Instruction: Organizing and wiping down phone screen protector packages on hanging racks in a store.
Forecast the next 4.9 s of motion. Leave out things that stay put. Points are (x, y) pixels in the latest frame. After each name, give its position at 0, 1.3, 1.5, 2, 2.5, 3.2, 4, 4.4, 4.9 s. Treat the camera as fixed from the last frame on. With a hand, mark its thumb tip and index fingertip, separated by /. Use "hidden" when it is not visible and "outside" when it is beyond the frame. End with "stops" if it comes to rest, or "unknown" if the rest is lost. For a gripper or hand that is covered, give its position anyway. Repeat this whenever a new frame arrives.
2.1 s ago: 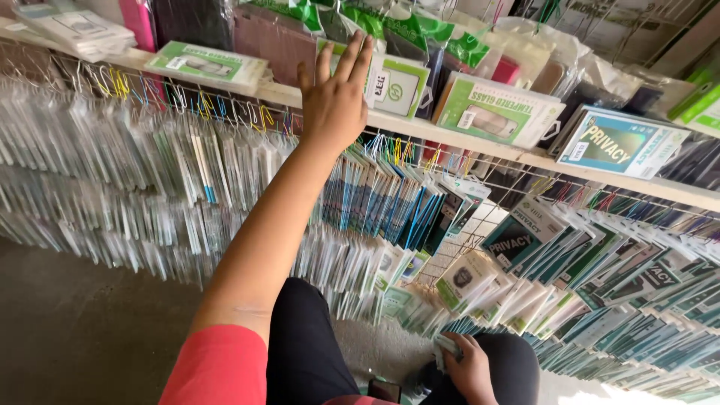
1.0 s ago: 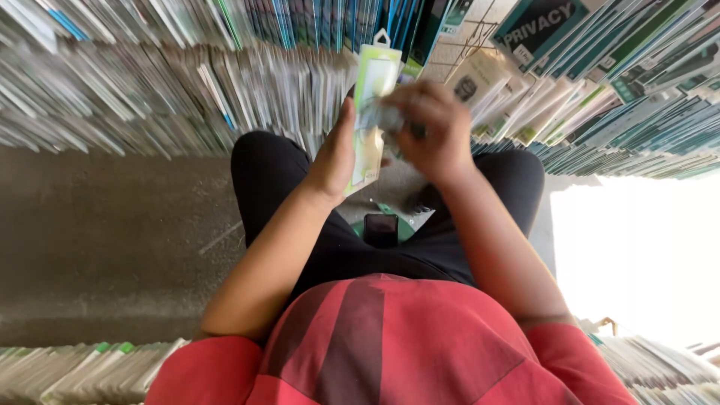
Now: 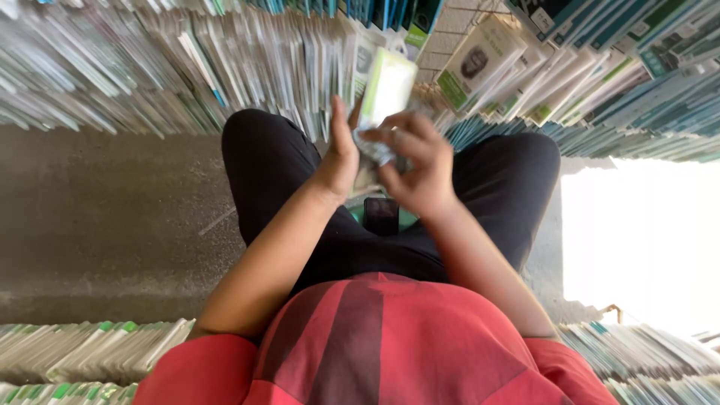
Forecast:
green and white screen protector package: (381, 113) (344, 146) (331, 108) (363, 108) (380, 137) (373, 122) (386, 133) (373, 111) (367, 178)
light blue cleaning cloth: (375, 144) (353, 98) (352, 176) (397, 123) (419, 94) (427, 107) (427, 102) (396, 141) (405, 121)
left hand: (323, 99)/(382, 79) (345, 92)/(373, 104) (314, 83)/(321, 82) (333, 93)/(378, 92) (358, 117)/(400, 134) (375, 128)/(378, 105) (381, 139)/(386, 120) (373, 121)/(379, 95) (362, 108)/(399, 111)
right hand: (390, 151)/(375, 128) (376, 111)/(354, 83) (375, 191)/(345, 167) (401, 130)/(402, 105) (433, 99)/(430, 71) (448, 119)/(441, 90) (449, 115)/(438, 84) (393, 140)/(400, 118) (417, 139)/(410, 109)

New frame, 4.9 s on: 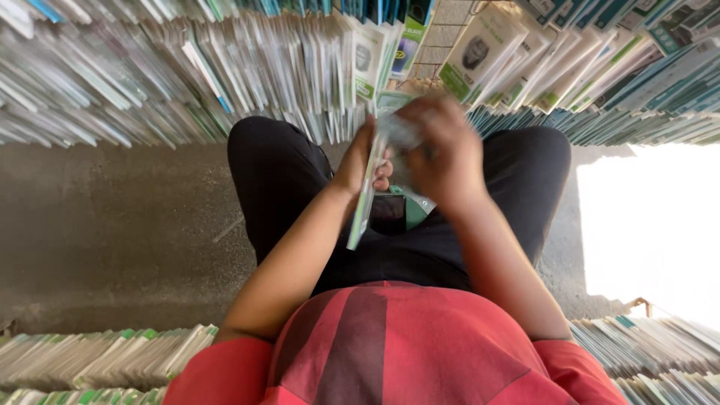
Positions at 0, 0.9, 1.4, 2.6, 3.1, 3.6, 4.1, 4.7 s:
green and white screen protector package: (368, 186) (440, 135) (431, 137) hidden (382, 156) (382, 156) hidden hidden
white screen protector package with blue and red stickers: hidden hidden hidden hidden outside outside (293, 96) (359, 142)
light blue cleaning cloth: (399, 129) (447, 174) (439, 170) (414, 186) (416, 217) (419, 207) (392, 160) (356, 173)
left hand: (360, 118)/(397, 119) (429, 72)/(449, 92) (408, 120)/(407, 62) (398, 131)/(409, 82) outside outside (284, 77)/(321, 56) (327, 116)/(381, 118)
right hand: (412, 146)/(403, 117) (445, 170)/(436, 161) (439, 171)/(437, 157) (415, 190)/(416, 184) (409, 213)/(409, 198) (414, 206)/(410, 198) (391, 167)/(390, 141) (376, 166)/(362, 142)

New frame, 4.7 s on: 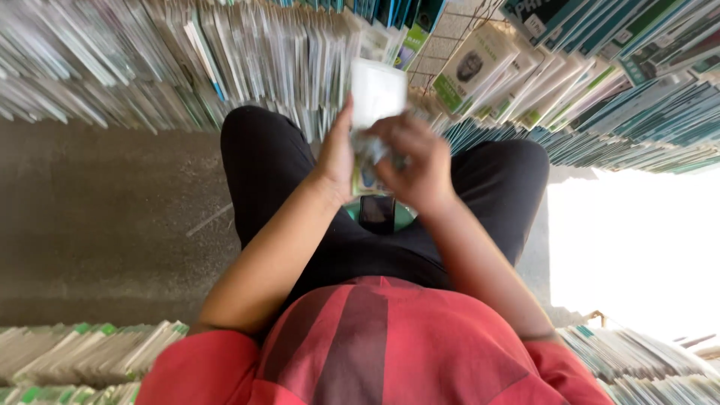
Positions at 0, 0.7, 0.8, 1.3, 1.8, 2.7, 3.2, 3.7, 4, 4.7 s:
white screen protector package with blue and red stickers: (377, 118) (389, 125) (390, 121) (386, 112) (377, 104) (367, 103) (380, 114) (384, 111) (384, 117) (383, 134)
light blue cleaning cloth: (372, 147) (425, 87) (436, 82) (430, 108) (418, 118) (402, 130) (380, 147) (447, 83) (448, 88) (428, 107)
left hand: (346, 91)/(396, 99) (389, 104)/(395, 84) (390, 106)/(398, 82) (376, 97)/(383, 78) (369, 90)/(380, 69) (355, 75)/(351, 75) (369, 102)/(397, 99) (379, 139)/(389, 99) (376, 143)/(392, 106) (376, 151)/(391, 118)
right hand: (392, 142)/(383, 117) (433, 97)/(442, 71) (437, 82)/(451, 72) (433, 101)/(434, 95) (418, 113)/(425, 103) (412, 140)/(403, 114) (387, 153)/(380, 126) (461, 94)/(450, 64) (462, 100)/(450, 70) (440, 115)/(432, 101)

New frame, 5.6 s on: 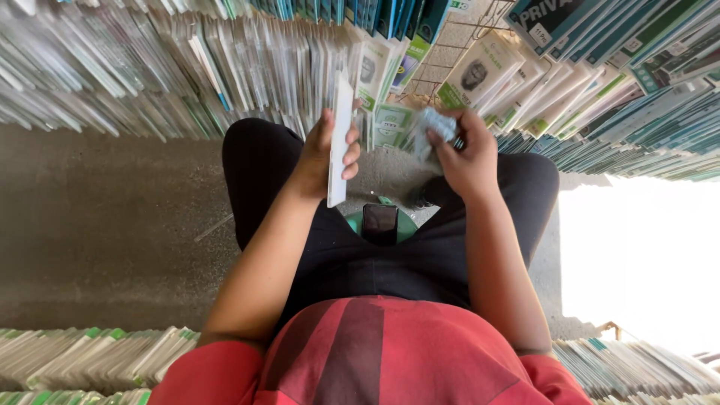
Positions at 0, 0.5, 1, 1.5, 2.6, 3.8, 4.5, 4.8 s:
white screen protector package with blue and red stickers: (340, 139) (353, 141) (348, 141) (375, 171) (416, 140) (398, 144) (409, 116) (401, 118)
light blue cleaning cloth: (430, 132) (386, 177) (417, 131) (389, 126) (424, 163) (407, 169) (411, 135) (408, 139)
left hand: (318, 109)/(358, 111) (346, 113)/(342, 108) (314, 112)/(361, 107) (365, 132)/(388, 128) (408, 82)/(431, 46) (380, 93)/(404, 82) (391, 138)/(390, 125) (386, 137)/(379, 128)
right hand: (426, 137)/(438, 125) (400, 192)/(376, 172) (413, 145)/(404, 120) (410, 140)/(393, 115) (427, 163)/(424, 150) (407, 173)/(410, 161) (410, 142)/(407, 122) (405, 143)/(401, 123)

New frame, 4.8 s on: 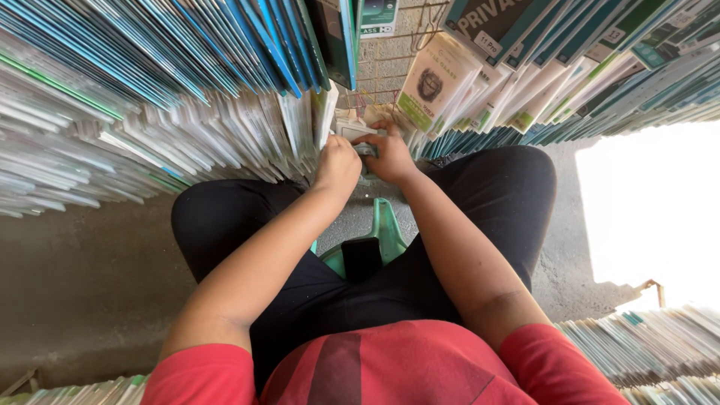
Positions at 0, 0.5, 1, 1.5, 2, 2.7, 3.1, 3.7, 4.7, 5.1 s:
light blue cleaning cloth: (367, 155) (369, 158) (391, 148) hidden hidden hidden (369, 157) hidden (375, 161) (375, 164)
left hand: (345, 158)/(337, 148) (342, 150)/(333, 143) (350, 133)/(350, 109) (343, 140)/(348, 109) (348, 138)/(357, 104) (338, 151)/(347, 124) (343, 150)/(342, 130) (369, 146)/(371, 128) (359, 142)/(369, 111) (370, 128)/(368, 119)
right hand: (365, 160)/(356, 141) (369, 166)/(362, 144) (399, 154)/(388, 138) (397, 155)/(387, 138) (395, 157)/(386, 139) (395, 158)/(386, 142) (376, 165)/(369, 150) (361, 160)/(365, 145) (374, 167)/(383, 134) (358, 173)/(358, 162)

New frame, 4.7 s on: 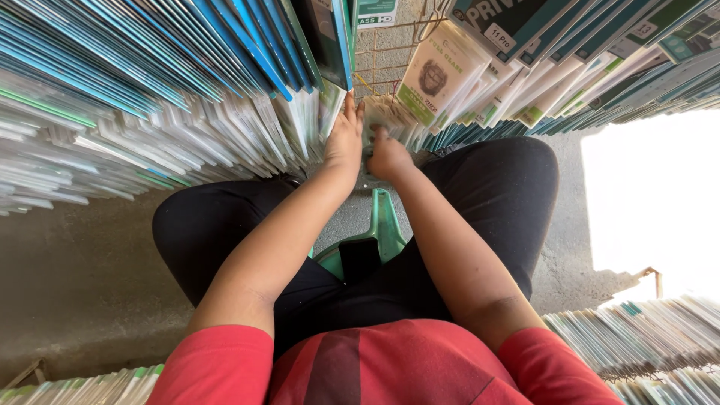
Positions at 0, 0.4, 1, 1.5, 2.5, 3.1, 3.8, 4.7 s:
light blue cleaning cloth: (369, 154) (368, 157) (368, 162) (368, 164) (370, 167) (370, 168) (368, 170) (368, 161)
left hand: (350, 134)/(361, 100) (362, 120)/(360, 109) (365, 85)/(353, 86) (351, 88)/(351, 87) (358, 96)/(349, 78) (354, 93)/(351, 82) (355, 92)/(350, 87) (365, 161)/(356, 129)
right hand: (368, 160)/(377, 124) (351, 166)/(351, 154) (371, 167)/(361, 139) (373, 169)/(360, 142) (375, 171)/(361, 146) (376, 173)/(361, 150) (375, 174)/(359, 152) (377, 169)/(370, 153)

